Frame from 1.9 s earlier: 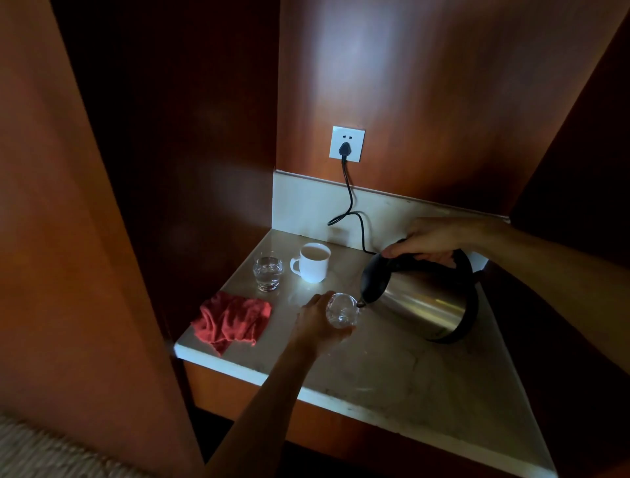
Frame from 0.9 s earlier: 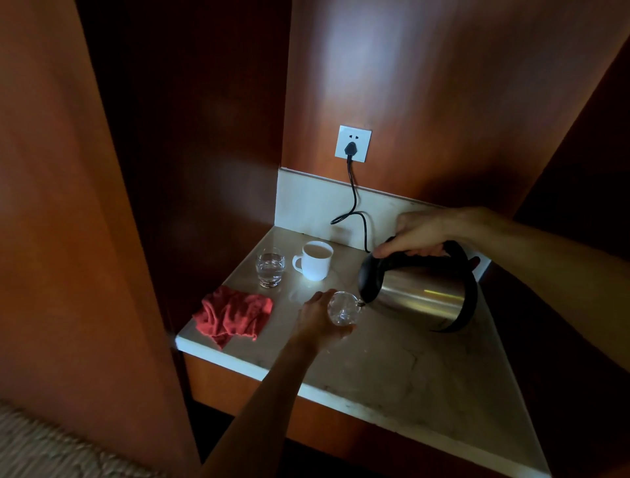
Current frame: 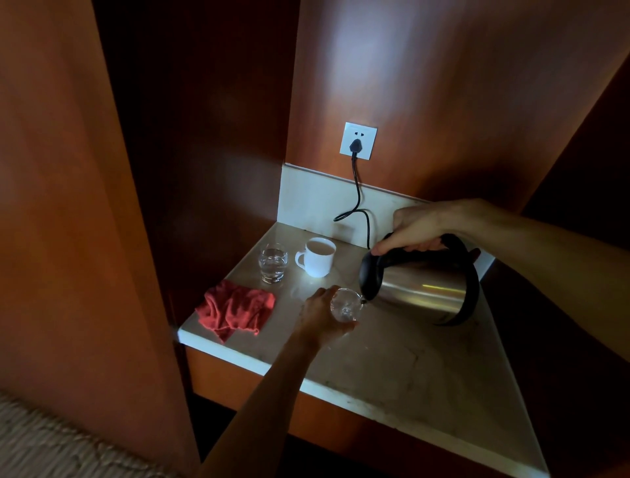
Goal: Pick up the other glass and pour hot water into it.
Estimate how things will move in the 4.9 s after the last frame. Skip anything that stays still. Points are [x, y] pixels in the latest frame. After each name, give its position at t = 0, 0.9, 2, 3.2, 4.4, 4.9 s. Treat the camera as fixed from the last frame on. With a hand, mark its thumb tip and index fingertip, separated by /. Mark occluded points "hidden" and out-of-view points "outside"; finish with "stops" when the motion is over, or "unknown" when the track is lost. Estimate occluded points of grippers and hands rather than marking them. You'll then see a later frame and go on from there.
steel electric kettle: [421, 282] [419, 281] [417, 276] [423, 295] [428, 262] [432, 264]
right hand: [373, 252]/[411, 246] [371, 253]/[407, 244] [363, 257]/[394, 247] [436, 237]/[464, 263] [456, 234]/[457, 254] [460, 242]/[463, 271]

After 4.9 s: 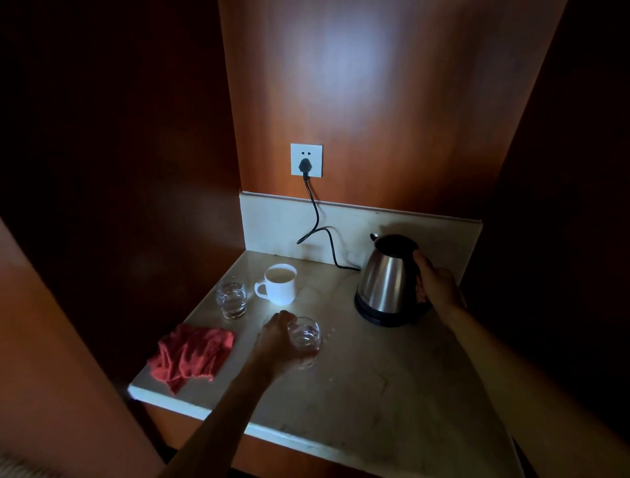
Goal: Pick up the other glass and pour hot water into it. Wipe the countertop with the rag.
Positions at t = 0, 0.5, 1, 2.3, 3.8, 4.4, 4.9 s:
clear drinking glass: [304, 336] [319, 290] [324, 280] [327, 279] [325, 284] stops
red rag: [190, 355] [190, 355] [190, 355] [190, 355] [251, 353] [282, 327] [291, 324]
left hand: [320, 353]/[297, 324] [336, 304]/[313, 277] [341, 284]/[316, 268] [332, 291]/[318, 279] [266, 382]/[266, 358] [293, 343]/[291, 335] [304, 336]/[304, 329]
right hand: [414, 252]/[421, 283] [412, 253]/[412, 284] [411, 253]/[417, 284] [409, 258]/[429, 251] [276, 383]/[279, 356] [297, 326]/[300, 323] [309, 324]/[312, 319]

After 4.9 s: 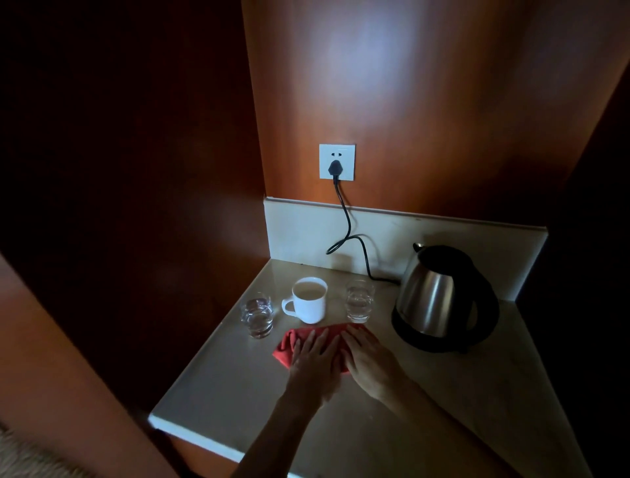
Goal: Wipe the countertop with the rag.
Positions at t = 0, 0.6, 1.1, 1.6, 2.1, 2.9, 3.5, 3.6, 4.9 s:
red rag: [322, 346] [346, 352] [352, 395] [353, 360] [350, 353] [350, 343] [351, 354] [350, 362] [407, 421]
left hand: [338, 363]/[337, 353] [349, 362]/[349, 344] [351, 409]/[360, 384] [350, 375]/[354, 351] [351, 364]/[352, 348] [351, 353]/[352, 335] [349, 363]/[351, 350] [348, 372]/[351, 357] [404, 452]/[399, 423]
right hand: [344, 350]/[346, 341] [360, 352]/[360, 341] [360, 415]/[373, 403] [358, 377]/[368, 362] [357, 368]/[365, 359] [357, 352]/[362, 341] [356, 371]/[362, 362] [356, 380]/[364, 370] [423, 426]/[428, 415]

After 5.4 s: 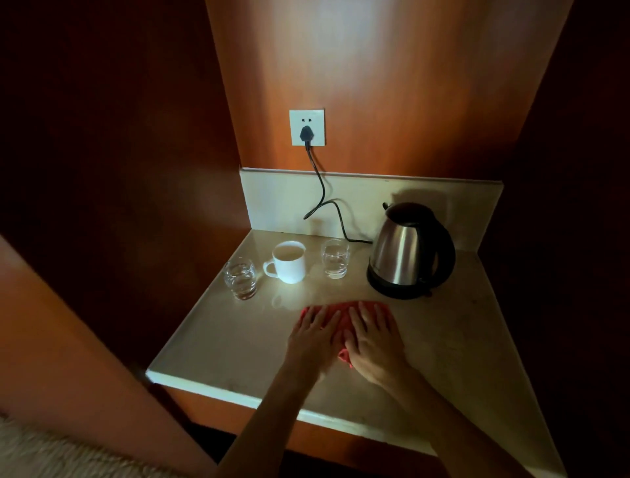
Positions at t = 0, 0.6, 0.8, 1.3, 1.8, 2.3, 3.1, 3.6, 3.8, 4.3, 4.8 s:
red rag: [345, 326] [301, 306] [300, 301] [294, 305] [298, 305] [300, 330] [229, 328] [284, 333] [314, 336] [308, 316] [341, 323]
left hand: [339, 332]/[335, 322] [300, 315]/[295, 304] [302, 307]/[293, 297] [304, 312]/[295, 295] [297, 312]/[293, 301] [293, 342]/[290, 331] [217, 343]/[214, 336] [282, 350]/[278, 339] [308, 357]/[302, 344] [306, 323]/[303, 314] [340, 339]/[337, 324]
right hand: [347, 341]/[355, 328] [310, 314]/[310, 304] [308, 310]/[304, 293] [303, 300]/[307, 289] [308, 309]/[307, 299] [305, 350]/[318, 341] [225, 342]/[230, 324] [293, 340]/[295, 322] [326, 348]/[330, 336] [317, 331]/[322, 323] [352, 337]/[355, 323]

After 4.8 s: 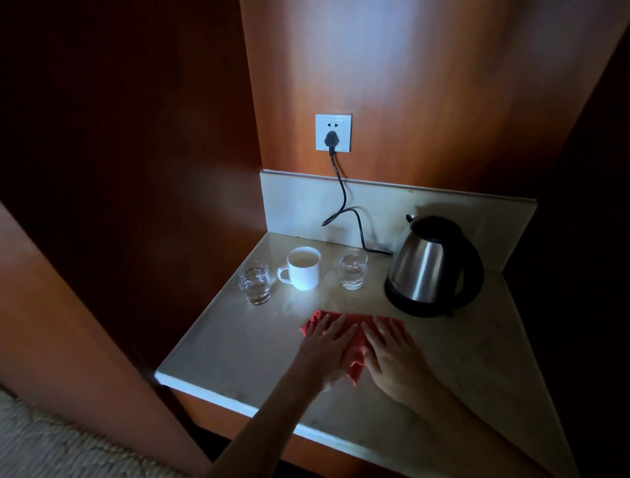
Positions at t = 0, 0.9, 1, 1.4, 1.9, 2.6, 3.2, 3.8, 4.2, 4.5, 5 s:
red rag: [356, 337] [312, 312] [313, 312] [311, 311] [312, 312] [325, 338] [277, 344] [361, 330] [318, 330] [360, 360] [339, 325]
left hand: [354, 355]/[351, 338] [305, 313]/[313, 295] [305, 314]/[312, 295] [303, 316]/[308, 296] [306, 325]/[308, 308] [319, 349]/[309, 342] [264, 363]/[260, 356] [357, 342]/[352, 326] [308, 343]/[306, 336] [358, 376]/[351, 352] [331, 337]/[329, 324]
right hand: [367, 354]/[370, 338] [308, 326]/[320, 319] [309, 325]/[321, 319] [312, 325]/[322, 318] [312, 329]/[321, 317] [330, 351]/[330, 339] [278, 357]/[275, 339] [368, 345]/[366, 330] [322, 346]/[321, 332] [370, 375]/[363, 351] [338, 336]/[338, 322]

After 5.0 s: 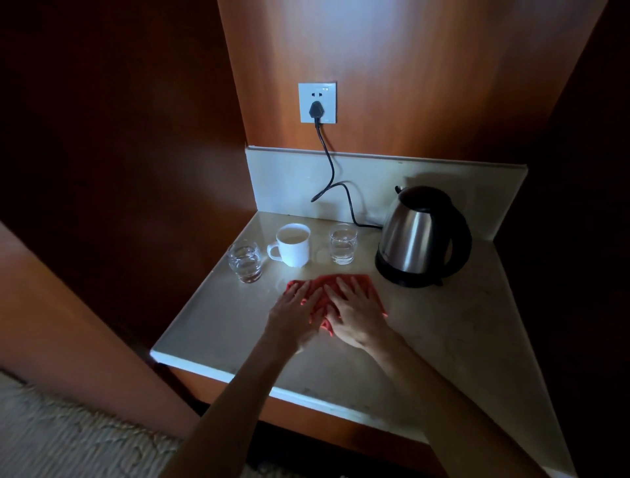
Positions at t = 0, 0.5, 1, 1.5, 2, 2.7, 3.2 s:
red rag: [330, 299] [360, 340] [321, 297] [350, 333] [339, 291] [357, 301] [263, 326]
left hand: [322, 311]/[320, 298] [357, 360]/[355, 332] [317, 307]/[313, 297] [348, 353]/[343, 328] [339, 298]/[336, 282] [353, 313]/[348, 298] [251, 338]/[254, 317]
right hand: [329, 309]/[329, 297] [372, 354]/[365, 330] [324, 307]/[325, 299] [364, 344]/[355, 324] [344, 304]/[348, 295] [366, 310]/[363, 299] [262, 341]/[268, 332]

